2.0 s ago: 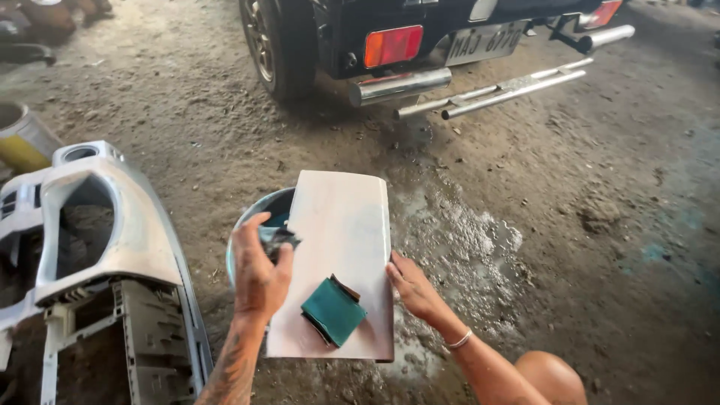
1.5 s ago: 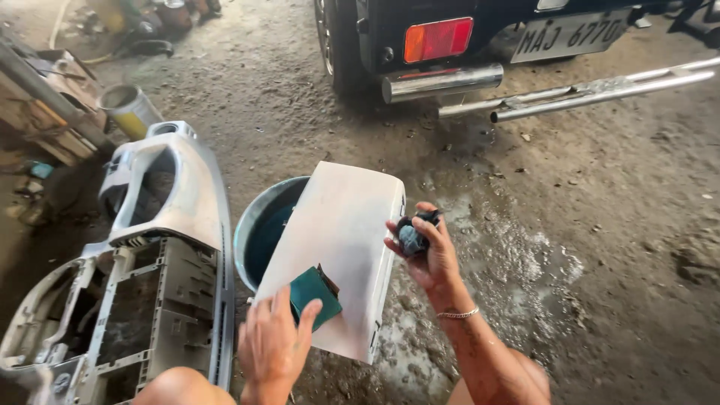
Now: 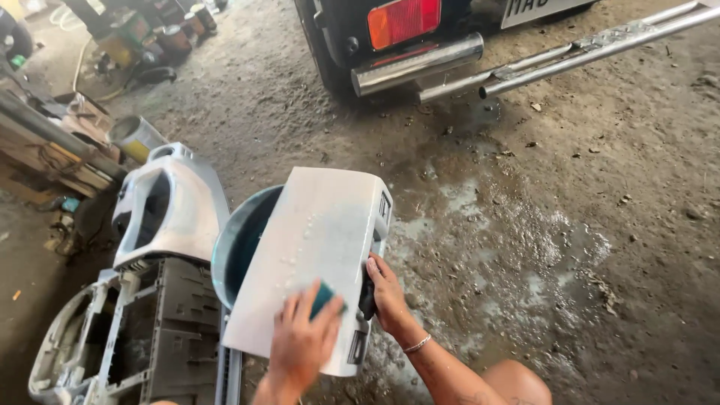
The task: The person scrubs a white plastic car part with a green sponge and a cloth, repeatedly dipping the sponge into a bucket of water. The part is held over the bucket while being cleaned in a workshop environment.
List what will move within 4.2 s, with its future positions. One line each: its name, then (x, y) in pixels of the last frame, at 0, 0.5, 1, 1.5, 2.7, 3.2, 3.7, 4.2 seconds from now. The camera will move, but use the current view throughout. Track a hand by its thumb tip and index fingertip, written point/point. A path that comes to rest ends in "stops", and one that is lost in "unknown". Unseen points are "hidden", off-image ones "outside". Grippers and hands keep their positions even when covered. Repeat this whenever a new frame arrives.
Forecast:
green sanding sponge: (321, 301) (316, 326) (332, 286) (337, 267) (353, 228) (344, 270) (340, 312) (344, 256)
dark wet cloth: (368, 297) (366, 313) (366, 308) stops
left hand: (338, 322)/(342, 302) (329, 344)/(339, 321) (349, 295)/(357, 280) (352, 273)/(358, 263) (363, 257)/(362, 254) (361, 288)/(365, 281) (356, 332)/(354, 324) (364, 292)/(357, 287)
right hand: (367, 265)/(361, 260) (354, 335)/(337, 293) (354, 326)/(339, 289) (354, 324)/(338, 285) (354, 322)/(338, 284) (354, 319)/(343, 289) (356, 327)/(342, 284) (356, 328)/(344, 275)

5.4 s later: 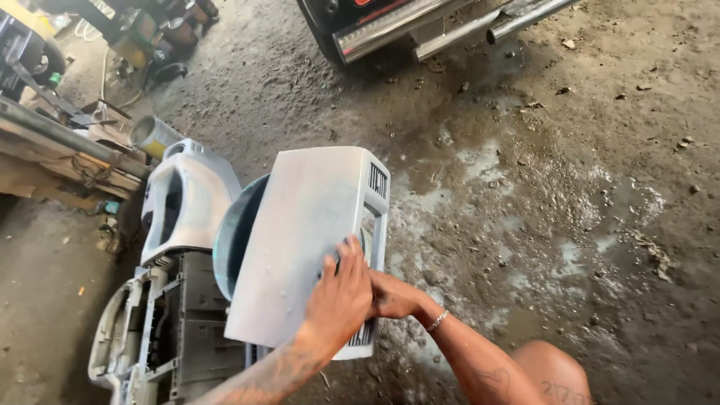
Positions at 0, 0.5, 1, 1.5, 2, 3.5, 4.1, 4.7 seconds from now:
green sanding sponge: (343, 261) (349, 169) (362, 150) (357, 159) (345, 180) (354, 146) (355, 161) (355, 134)
left hand: (361, 291)/(354, 263) (361, 192)/(364, 181) (374, 169)/(370, 158) (367, 176)/(367, 166) (363, 197)/(362, 186) (360, 172)/(357, 173) (354, 177)/(353, 181) (358, 158)/(360, 159)

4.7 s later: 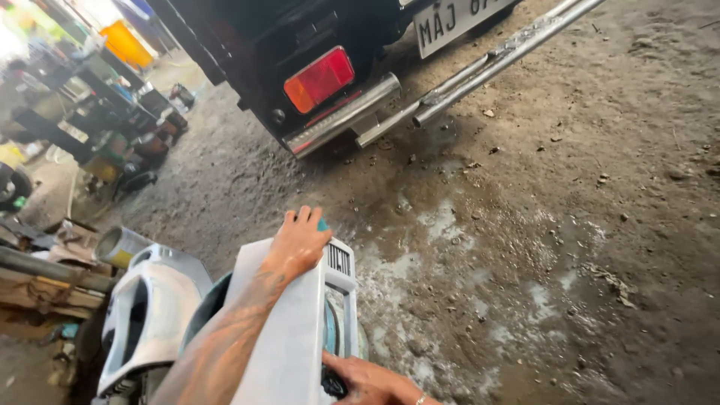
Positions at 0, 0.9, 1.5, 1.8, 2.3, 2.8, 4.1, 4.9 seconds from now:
white plastic car panel: (281, 343) (279, 338) (278, 345) (278, 355) (278, 358) (277, 352) (279, 364) (281, 357)
green sanding sponge: (313, 226) (298, 234) (309, 272) (299, 241) (308, 288) (309, 330) (272, 347) outside
dark wet cloth: (333, 384) (332, 382) (338, 388) (336, 389) (337, 394) (344, 394) (334, 400) (335, 402)
left hand: (319, 247)/(322, 247) (314, 264)/(316, 266) (319, 286)/(327, 273) (316, 266)/(323, 250) (330, 314)/(332, 296) (330, 354)/(329, 333) (295, 367)/(294, 343) outside
right hand: outside/(310, 353) outside/(310, 361) outside/(313, 367) outside/(305, 368) outside/(314, 385) outside/(320, 383) outside/(307, 368) outside/(313, 373)

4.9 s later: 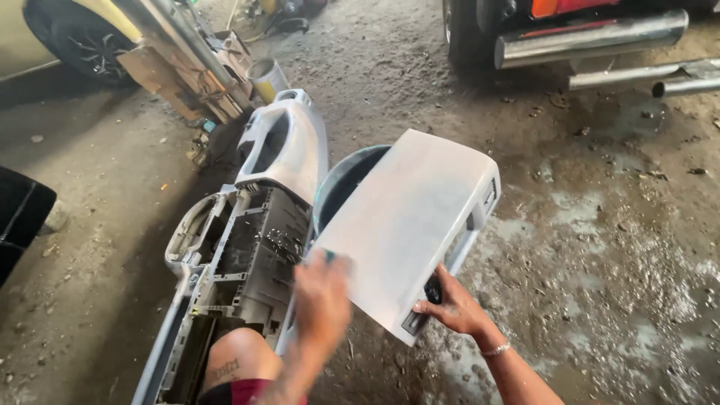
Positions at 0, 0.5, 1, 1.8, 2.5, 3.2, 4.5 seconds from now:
green sanding sponge: (326, 266) (350, 286) (359, 264) (397, 217) (397, 217) (397, 217) (410, 208)
dark wet cloth: (433, 289) (434, 287) (440, 275) (438, 273) (438, 269) hidden (443, 257)
left hand: (344, 274)/(349, 259) (364, 302)/(371, 281) (366, 282)/(365, 258) (346, 290)/(313, 249) (368, 275)/(325, 243) (488, 261)/(448, 209) (410, 224)/(416, 205)
right hand: (414, 305)/(419, 258) (413, 305)/(416, 262) (445, 233)/(446, 242) (444, 230)/(448, 233) (445, 227)/(448, 232) (452, 229)/(455, 214) (437, 220)/(461, 206)

